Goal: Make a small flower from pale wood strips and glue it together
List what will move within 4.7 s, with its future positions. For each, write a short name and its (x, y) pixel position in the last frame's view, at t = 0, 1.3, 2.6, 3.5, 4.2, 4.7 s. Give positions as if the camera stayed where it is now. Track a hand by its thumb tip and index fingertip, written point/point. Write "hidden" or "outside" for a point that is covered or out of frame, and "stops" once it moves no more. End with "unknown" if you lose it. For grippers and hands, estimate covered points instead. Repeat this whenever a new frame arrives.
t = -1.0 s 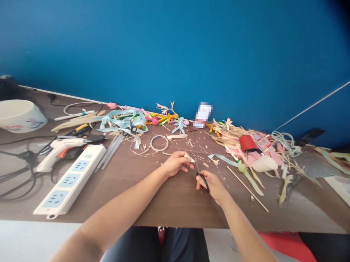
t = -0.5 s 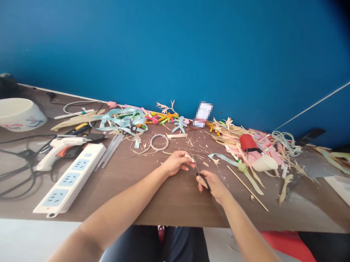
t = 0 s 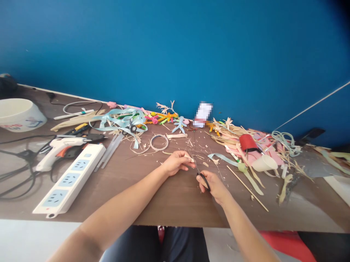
black-handled scissors: (200, 174) (211, 178) (211, 179) (204, 163) (208, 159) (205, 182)
small pale wood petal: (190, 158) (194, 166) (194, 168) (198, 168) (194, 161) (191, 162)
left hand: (193, 160)/(190, 161) (196, 167)/(195, 169) (196, 168)/(195, 170) (197, 168)/(198, 168) (196, 164)/(195, 163) (192, 159)/(190, 163)
right hand: (195, 176)/(202, 182) (207, 185)/(219, 183) (208, 185)/(221, 183) (198, 167)/(203, 164) (197, 166)/(201, 164) (200, 183)/(204, 191)

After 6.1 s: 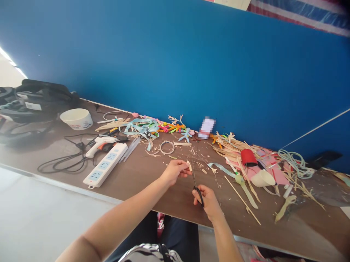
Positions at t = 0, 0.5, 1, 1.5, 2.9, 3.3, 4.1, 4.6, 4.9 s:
black-handled scissors: (196, 188) (195, 184) (197, 185) (196, 185) (232, 199) (231, 198) (228, 197) stops
long thin wooden stick: (242, 200) (242, 200) (242, 200) (242, 200) (242, 200) (242, 200) (239, 184) (191, 170) (190, 169)
left hand: (191, 163)/(189, 168) (191, 162)/(188, 166) (192, 163)/(190, 167) (192, 163)/(189, 168) (190, 169)/(187, 168) (189, 169)/(186, 169) (187, 167)/(186, 165) (190, 169)/(188, 171) (191, 171)/(189, 172)
right hand: (192, 190)/(197, 197) (192, 186)/(197, 194) (193, 188)/(198, 196) (192, 188)/(197, 196) (228, 208)/(237, 213) (229, 205)/(236, 207) (237, 186)/(235, 187) (190, 169)/(191, 174) (188, 168)/(191, 175)

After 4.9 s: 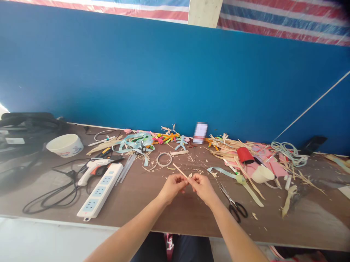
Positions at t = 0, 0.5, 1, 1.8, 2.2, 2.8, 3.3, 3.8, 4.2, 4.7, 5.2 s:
small pale wood petal: (190, 176) (188, 192) (191, 190) (191, 182) (192, 182) (189, 191) (187, 178) (185, 186) (185, 185) (199, 183) (198, 188)
long thin wooden stick: (189, 180) (191, 194) (197, 192) (195, 180) (192, 184) (190, 191) (193, 182) (188, 186) (213, 179) (208, 184) (206, 186)
left hand: (190, 181)/(189, 183) (188, 193)/(188, 194) (193, 191)/(193, 193) (191, 185)/(190, 187) (192, 187)/(191, 189) (189, 192)/(188, 194) (187, 183)/(187, 185) (188, 189)/(188, 190) (186, 189)/(184, 193) (198, 187)/(198, 187) (198, 193)/(197, 193)
right hand: (188, 178)/(191, 185) (188, 189)/(190, 196) (193, 189)/(195, 196) (191, 183)/(196, 187) (190, 186)/(195, 193) (189, 186)/(192, 202) (194, 177)/(191, 186) (187, 183)/(191, 199) (207, 174)/(206, 186) (199, 184)/(200, 185) (197, 188)/(199, 193)

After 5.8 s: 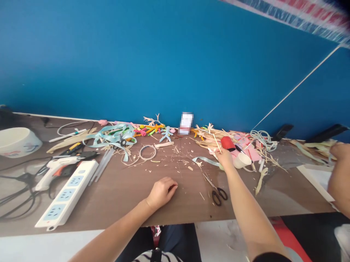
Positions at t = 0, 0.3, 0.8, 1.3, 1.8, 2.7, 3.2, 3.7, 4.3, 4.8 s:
long thin wooden stick: (220, 151) (217, 148) (216, 151) (204, 161) (219, 176) (218, 181) stops
wide pale wood strip: (164, 144) (164, 144) (164, 144) (165, 144) (167, 138) (169, 167) (170, 169) (173, 170) (168, 172) (169, 171)
left hand: (175, 186)/(178, 187) (175, 186)/(177, 187) (175, 186)/(177, 187) (161, 147)/(162, 144) (163, 142)/(163, 143) (170, 163)/(168, 164) (175, 172)/(173, 176) (176, 176)/(176, 179) (175, 174)/(175, 176) (170, 168)/(173, 177)
right hand: (216, 152)/(215, 153) (214, 148)/(214, 148) (211, 151)/(212, 150) (203, 162)/(203, 160) (220, 175)/(220, 175) (174, 175)/(177, 177) (172, 177)/(176, 181) (177, 181)/(179, 184) (171, 179)/(174, 184) (177, 177)/(175, 181)

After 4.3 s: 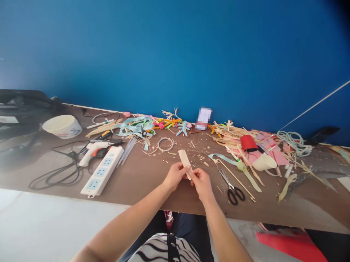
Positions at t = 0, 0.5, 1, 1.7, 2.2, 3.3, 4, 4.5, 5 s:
wide pale wood strip: (186, 164) (187, 163) (190, 162) (187, 161) (186, 161) (188, 160) (199, 163) (204, 167) (203, 166)
left hand: (192, 167)/(191, 169) (188, 161)/(190, 170) (193, 170)/(193, 172) (194, 172)/(194, 170) (194, 172)/(194, 169) (193, 171)/(196, 168) (194, 172)/(194, 172) (196, 175)/(195, 176) (196, 174)/(193, 177)
right hand: (188, 171)/(191, 176) (194, 170)/(192, 174) (197, 170)/(195, 173) (194, 173)/(191, 175) (195, 174)/(195, 174) (195, 177)/(193, 172) (195, 173)/(198, 168) (197, 168)/(197, 171) (196, 169)/(195, 170)

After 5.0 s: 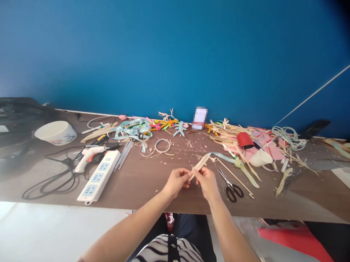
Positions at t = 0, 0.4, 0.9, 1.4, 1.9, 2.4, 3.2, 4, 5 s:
right hand: (193, 169)/(192, 170) (195, 169)/(194, 171) (193, 167)/(192, 172) (192, 167)/(193, 172) (192, 167)/(193, 171) (191, 169)/(192, 175) (192, 168)/(192, 178) (190, 172)/(191, 175) (193, 164)/(196, 169)

